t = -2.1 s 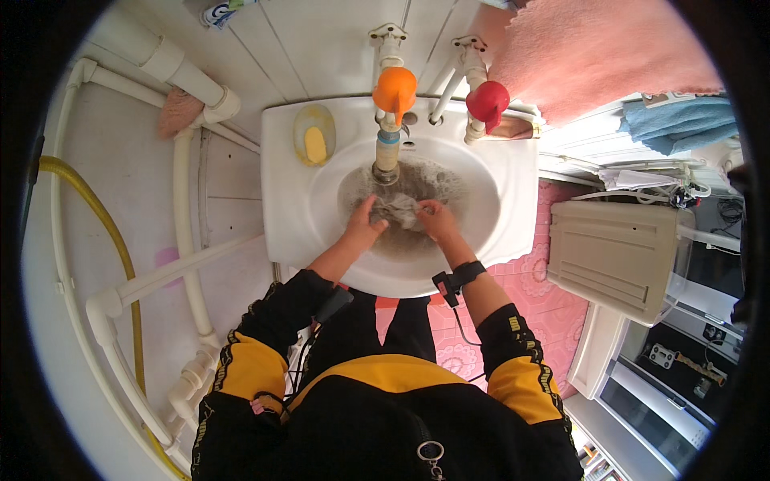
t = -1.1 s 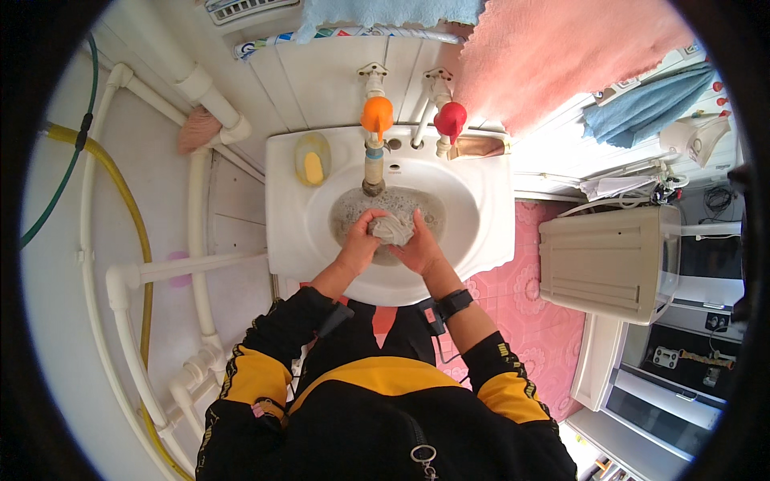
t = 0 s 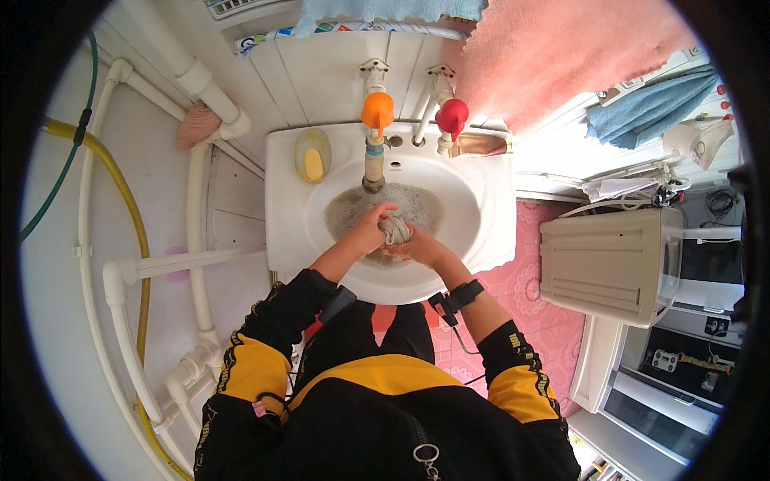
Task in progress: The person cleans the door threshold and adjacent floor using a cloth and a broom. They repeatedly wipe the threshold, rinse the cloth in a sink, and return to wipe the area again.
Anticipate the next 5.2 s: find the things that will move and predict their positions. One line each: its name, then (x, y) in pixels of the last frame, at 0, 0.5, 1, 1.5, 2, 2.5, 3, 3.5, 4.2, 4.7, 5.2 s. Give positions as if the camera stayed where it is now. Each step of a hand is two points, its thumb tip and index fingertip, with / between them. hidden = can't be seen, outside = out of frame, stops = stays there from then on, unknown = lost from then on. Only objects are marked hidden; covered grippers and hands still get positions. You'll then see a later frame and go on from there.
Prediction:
grey-white cleaning cloth: (393, 228) (409, 224) (398, 224) (408, 221) (405, 222) (402, 223) (399, 224) (421, 227) (506, 410) (480, 462) hidden
left hand: (389, 237)/(397, 208) (385, 233)/(412, 219) (393, 229)/(399, 223) (394, 242)/(409, 213) (403, 237)/(409, 230) (395, 222)/(392, 219) (402, 237)/(405, 214) (367, 225)/(370, 197) (430, 276)/(446, 250) (457, 312)/(460, 293) (514, 389)/(517, 376)
right hand: (386, 250)/(388, 230) (398, 231)/(398, 228) (385, 242)/(388, 237) (405, 234)/(415, 235) (390, 255)/(401, 257) (405, 223)/(408, 218) (403, 233)/(407, 218) (413, 245)/(421, 218) (494, 415)/(499, 412) (475, 460)/(473, 460) (471, 472)/(471, 471)

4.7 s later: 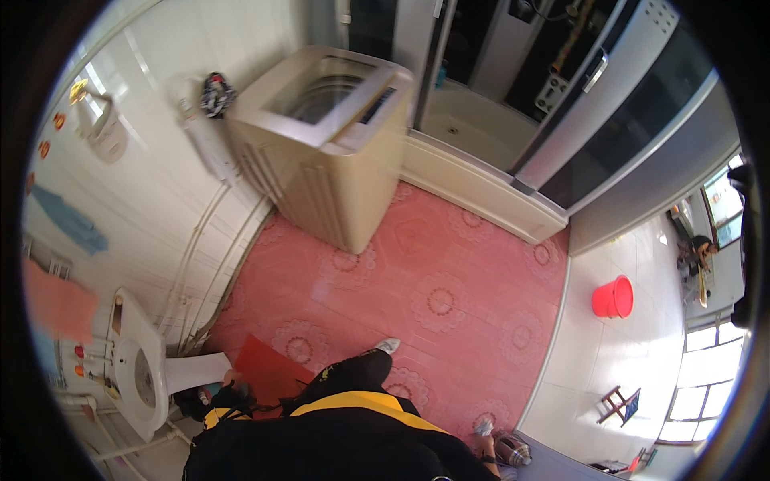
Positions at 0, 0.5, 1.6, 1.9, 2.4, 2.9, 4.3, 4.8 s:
grey-white cleaning cloth: (484, 426) hidden (644, 271) (653, 254) (664, 240) (672, 265) (642, 144) (636, 137)
left hand: (237, 380)/(225, 368) (366, 369)/(355, 358) (561, 286)/(553, 282) (590, 283)/(583, 281) (624, 269)/(619, 269) (638, 248)/(635, 250) (633, 152)/(630, 152) (598, 128)/(596, 129)
right hand: (471, 432)/(474, 431) (502, 432)/(502, 430) (642, 275)/(641, 271) (651, 258)/(650, 256) (663, 245)/(662, 243) (672, 268)/(670, 268) (644, 147)/(642, 145) (639, 140)/(636, 140)

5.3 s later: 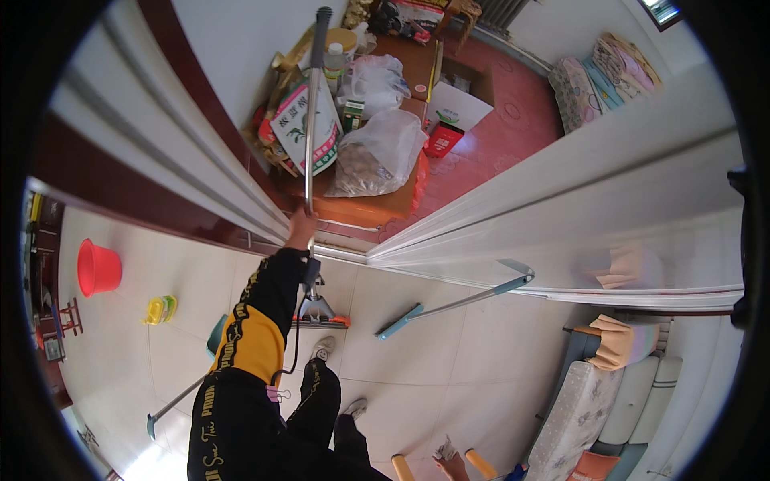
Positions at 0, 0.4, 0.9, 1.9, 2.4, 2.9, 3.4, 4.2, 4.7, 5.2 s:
grey-white cleaning cloth: (445, 451) (462, 424) (454, 412) (348, 276) (307, 218) (329, 226) (357, 229) (362, 227) (359, 234) (344, 237)
orange and grey sponge mop: (309, 247) (280, 301) (207, 314) (170, 285) (200, 293) stops
left hand: (316, 212)/(310, 212) (282, 310)/(278, 308) (188, 313)/(185, 308) (163, 290)/(144, 268) (186, 316)/(178, 303) (191, 325)/(189, 318) (199, 328)/(199, 322) (213, 333)/(213, 328) (222, 325)/(222, 319) (220, 328)/(220, 322)
right hand: (434, 456)/(443, 450) (452, 432)/(459, 424) (444, 423)/(452, 413) (342, 283)/(353, 273) (315, 224)/(313, 217) (305, 223)/(304, 219) (361, 234)/(360, 228) (363, 231)/(370, 229) (366, 230)/(369, 225) (341, 236)/(346, 234)

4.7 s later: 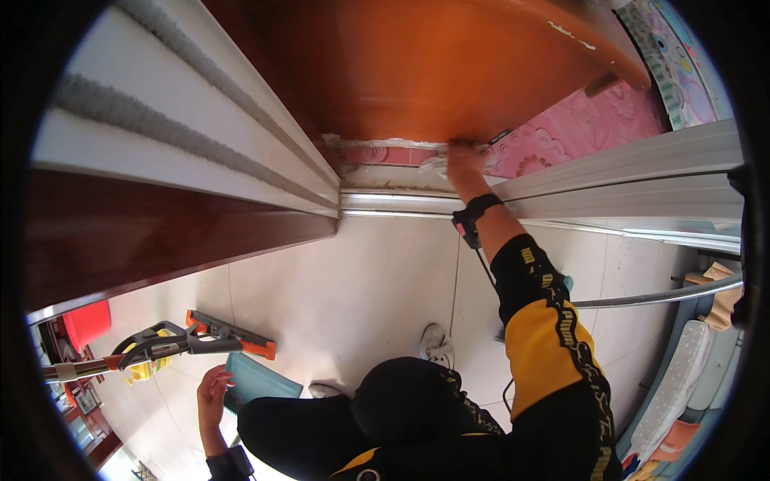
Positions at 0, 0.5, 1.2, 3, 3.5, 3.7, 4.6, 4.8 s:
grey-white cleaning cloth: (439, 166) (414, 175) (348, 157) (361, 269) (342, 298) (358, 302) (367, 180) (362, 174)
left hand: (226, 380)/(224, 367) (223, 384)/(222, 372) (227, 396)/(225, 383) (340, 301)/(350, 295) (338, 303)/(339, 287) (351, 314)/(351, 292) (344, 301)/(350, 286) (342, 300)/(347, 286)
right hand: (451, 157)/(453, 149) (409, 173)/(417, 170) (359, 163)/(352, 151) (372, 280)/(354, 270) (362, 293)/(354, 270) (368, 313)/(354, 282) (378, 184)/(373, 173) (370, 171)/(363, 160)

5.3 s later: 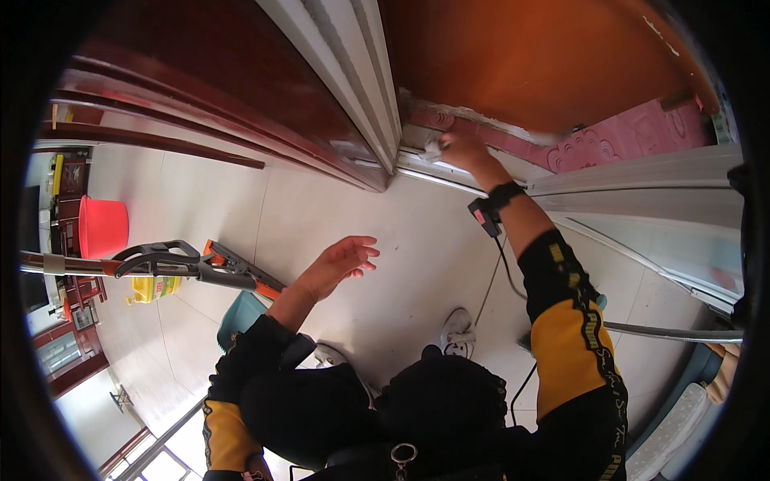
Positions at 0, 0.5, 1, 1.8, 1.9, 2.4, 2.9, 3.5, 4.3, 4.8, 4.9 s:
grey-white cleaning cloth: (433, 149) (434, 174) (503, 184) (527, 146) (523, 151) (450, 142) (544, 154) (414, 142) (472, 146) (451, 145) (482, 150)
left hand: (365, 256)/(372, 244) (363, 255)/(372, 245) (370, 256)/(381, 248) (356, 251)/(366, 243) (357, 253)/(367, 245) (358, 248)/(367, 240) (359, 252)/(369, 245) (346, 250)/(356, 240) (352, 252)/(362, 243) (340, 250)/(350, 240) (349, 248)/(359, 239)
right hand: (446, 149)/(440, 144) (448, 182)/(443, 173) (513, 205)/(514, 187) (531, 148)/(538, 143) (528, 153)/(532, 154) (461, 148)/(463, 131) (528, 152)/(536, 151) (423, 148)/(424, 137) (478, 146)/(483, 139) (459, 148)/(455, 132) (494, 157)/(492, 137)

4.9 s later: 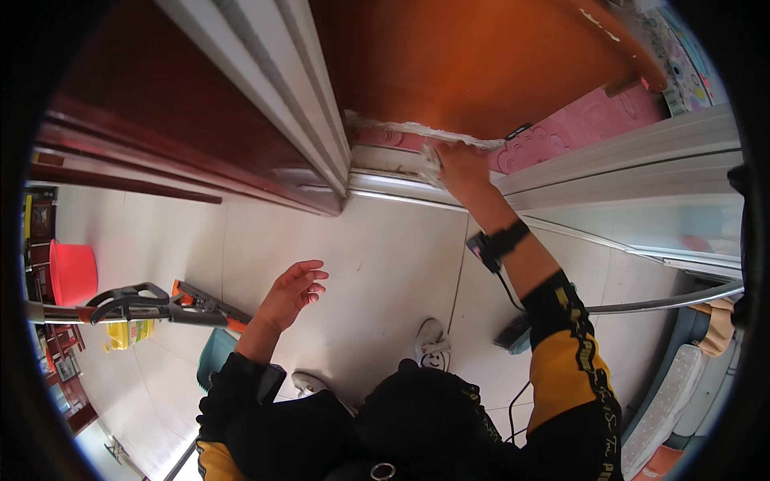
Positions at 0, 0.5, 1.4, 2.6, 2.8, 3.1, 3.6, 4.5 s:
grey-white cleaning cloth: (431, 162) (476, 171) (548, 180) (508, 248) (514, 199) (428, 189) (561, 206) (514, 209)
blue broom: (632, 308) (632, 308) (632, 308) (632, 308) (632, 308) (632, 308) (632, 308) (539, 214)
white-framed frosted sliding door: (638, 195) (648, 197) (680, 237) stops
left hand: (311, 274)/(320, 265) (332, 268)/(341, 261) (328, 272)/(335, 266) stops
right hand: (444, 167)/(440, 148) (491, 180)/(491, 161) (550, 183)/(559, 180) (518, 244)/(513, 225) (513, 208)/(516, 197) (439, 188)/(436, 185) (564, 208)/(563, 203) (525, 196)/(531, 196)

